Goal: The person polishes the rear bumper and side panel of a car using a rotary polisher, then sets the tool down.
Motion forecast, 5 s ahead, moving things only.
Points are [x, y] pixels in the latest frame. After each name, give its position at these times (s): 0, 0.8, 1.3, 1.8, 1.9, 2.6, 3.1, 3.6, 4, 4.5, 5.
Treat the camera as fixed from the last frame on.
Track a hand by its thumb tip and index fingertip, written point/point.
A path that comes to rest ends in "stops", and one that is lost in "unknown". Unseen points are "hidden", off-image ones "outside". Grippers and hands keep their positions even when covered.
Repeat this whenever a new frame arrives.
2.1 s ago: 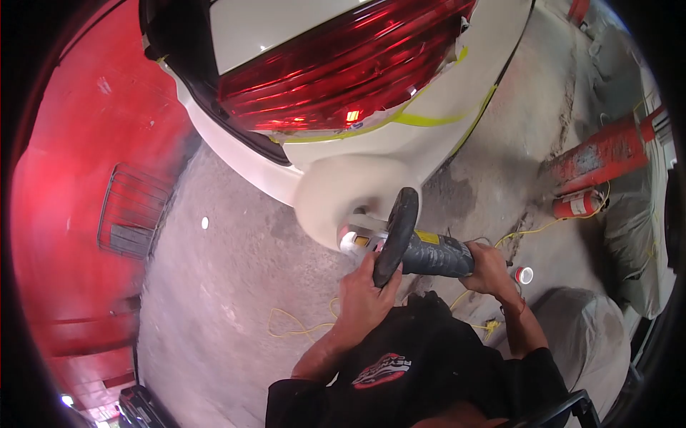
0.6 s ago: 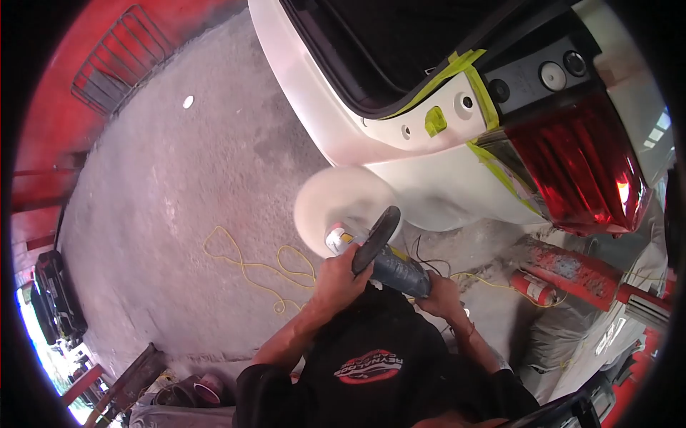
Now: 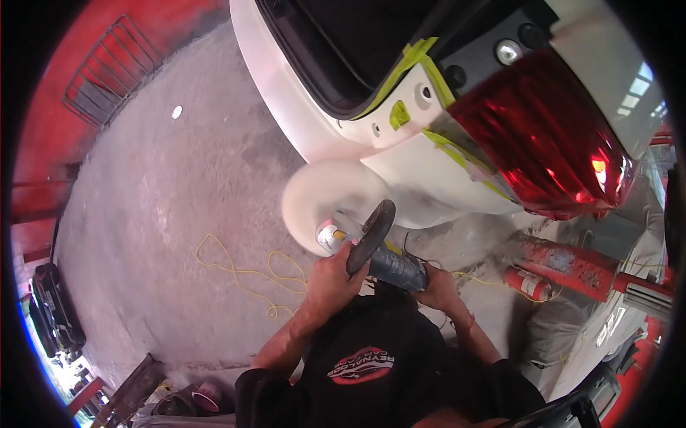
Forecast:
rotary polisher with white pad: [356, 235] [358, 236] [345, 230] [367, 232] [372, 233] [354, 228] [359, 227] [358, 230] [360, 224] [362, 209] [416, 237]
left hand: [366, 259]/[355, 248] [367, 255]/[355, 248] [357, 243]/[342, 241] [369, 267]/[358, 260] [376, 276]/[362, 272] [359, 258]/[348, 246] [364, 240]/[351, 238] [361, 242]/[350, 237] [359, 247]/[350, 240] [364, 276]/[343, 265] [445, 297]/[424, 293]
right hand: [411, 290]/[421, 271] [436, 290]/[431, 263] [411, 284]/[411, 259] [443, 286]/[451, 263] [453, 289]/[458, 264] [449, 286]/[453, 265] [428, 289]/[434, 273] [419, 287]/[424, 273] [423, 297]/[433, 276] [434, 297]/[449, 265] [487, 290]/[490, 259]

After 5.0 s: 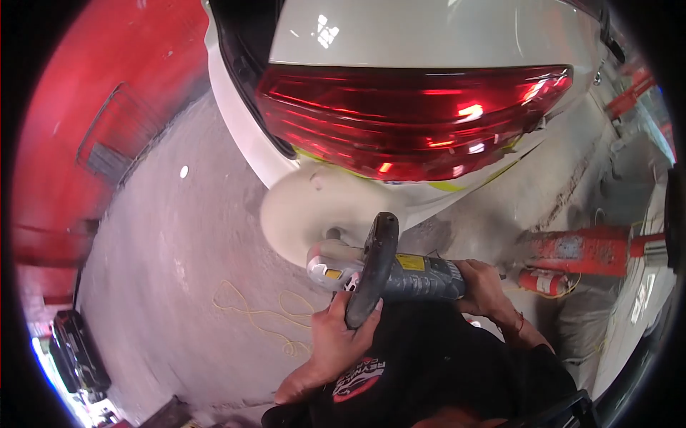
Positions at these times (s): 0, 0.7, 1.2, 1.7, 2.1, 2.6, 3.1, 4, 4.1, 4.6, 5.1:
rotary polisher with white pad: [358, 255] [389, 261] [347, 266] [375, 270] [368, 270] [289, 255] [304, 255] [340, 265] [323, 259] [318, 263] [439, 248]
left hand: [377, 303]/[360, 301] [416, 286]/[402, 280] [360, 272]/[349, 273] [386, 283]/[374, 284] [385, 288]/[371, 277] [286, 260]/[280, 261] [303, 265]/[294, 266] [350, 282]/[338, 275] [326, 273]/[317, 269] [324, 277]/[317, 283] [468, 262]/[456, 261]
right hand: [454, 296]/[451, 266] [469, 270]/[463, 252] [427, 277]/[425, 262] [446, 289]/[445, 274] [443, 292]/[441, 279] [357, 290]/[362, 275] [368, 295]/[372, 279] [410, 299]/[411, 281] [391, 294]/[394, 277] [391, 291]/[392, 275] [485, 265]/[480, 252]

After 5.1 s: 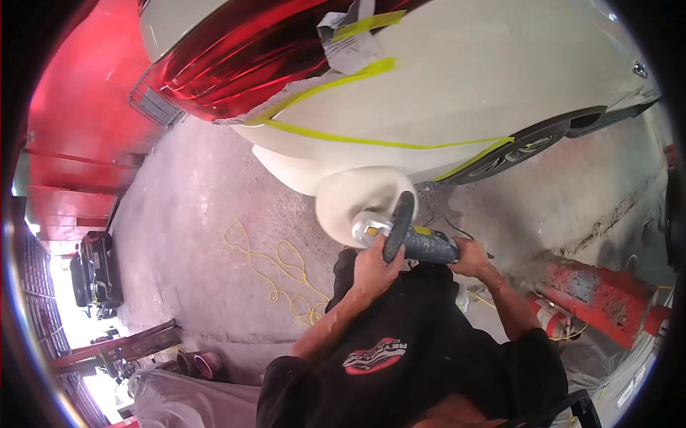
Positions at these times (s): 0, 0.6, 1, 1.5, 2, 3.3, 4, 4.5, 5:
rotary polisher with white pad: [386, 224] [379, 220] [318, 221] [296, 214] [253, 189] [238, 193] [254, 194] [331, 202] [292, 214]
left hand: [402, 247]/[391, 241] [396, 251]/[383, 245] [316, 242]/[311, 241] [284, 234]/[283, 239] [233, 186]/[234, 188] [214, 208]/[217, 204] [240, 233]/[238, 219] [332, 231]/[324, 220] [289, 226]/[284, 227]
right hand: [449, 263]/[449, 246] [458, 249]/[456, 228] [406, 250]/[404, 227] [387, 251]/[386, 224] [318, 234]/[334, 217] [318, 263]/[342, 234] [350, 272]/[364, 241] [421, 260]/[424, 241] [368, 260]/[374, 241]

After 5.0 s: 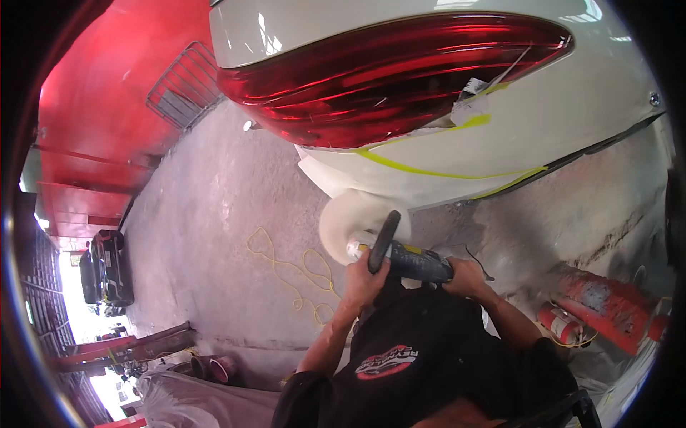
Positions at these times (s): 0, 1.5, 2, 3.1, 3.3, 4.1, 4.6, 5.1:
rotary polisher with white pad: [379, 244] [469, 240] [461, 238] [472, 244] [494, 237] [388, 241] [332, 221] [322, 220]
left hand: [386, 258]/[378, 258] [499, 273]/[494, 259] [481, 283]/[495, 264] [498, 284]/[500, 273] [521, 274]/[521, 264] [376, 309]/[378, 307] [284, 269]/[292, 257] [271, 262]/[278, 245]
right hand: [443, 284]/[447, 267] [452, 294]/[454, 284] [411, 290]/[410, 280] [416, 291]/[418, 289] [434, 282]/[437, 276] [347, 289]/[360, 280] [340, 287]/[356, 280] [332, 284]/[350, 277]

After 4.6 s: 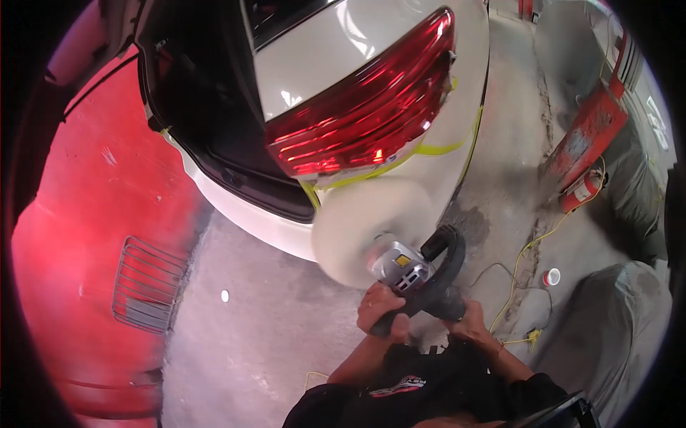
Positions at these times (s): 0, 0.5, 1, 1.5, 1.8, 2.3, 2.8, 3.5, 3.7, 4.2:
rotary polisher with white pad: [392, 257] [383, 265] [452, 226] [449, 239] [418, 265] [392, 292] [448, 250] [469, 199] [441, 232] [456, 217]
left hand: [403, 314]/[398, 298] [384, 322]/[375, 303] [501, 256]/[502, 244] [499, 249]/[497, 241] [454, 292]/[454, 282] [409, 311]/[404, 302] [489, 256]/[487, 249] [514, 210]/[509, 205] [499, 246]/[500, 236] [507, 226]/[506, 216]
right hand: [442, 316]/[448, 298] [432, 323]/[439, 304] [457, 316]/[459, 299] [446, 320]/[447, 314] [431, 327]/[432, 314] [434, 343]/[435, 329] [458, 326]/[457, 319] [449, 287]/[447, 275] [434, 318]/[432, 307] [452, 300]/[448, 294]

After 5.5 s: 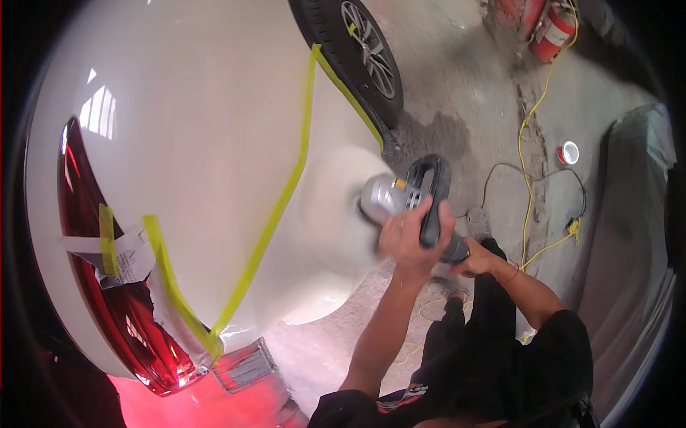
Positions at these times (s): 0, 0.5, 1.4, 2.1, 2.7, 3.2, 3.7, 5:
rotary polisher with white pad: [384, 201] [374, 194] [348, 285] [373, 327] [390, 297] [367, 329] [329, 346] [355, 319]
left hand: [442, 205]/[429, 201] [447, 176]/[427, 178] [412, 325]/[397, 328] [401, 367]/[382, 349] [415, 339]/[398, 325] [368, 352]/[357, 348] [324, 367]/[321, 365] [361, 353]/[354, 345]
right hand: [451, 276]/[448, 262] [423, 292]/[417, 278] [414, 332]/[410, 316] [444, 335]/[443, 317] [483, 285]/[476, 265] [453, 307]/[437, 286] [397, 340]/[387, 317] [455, 290]/[435, 264]

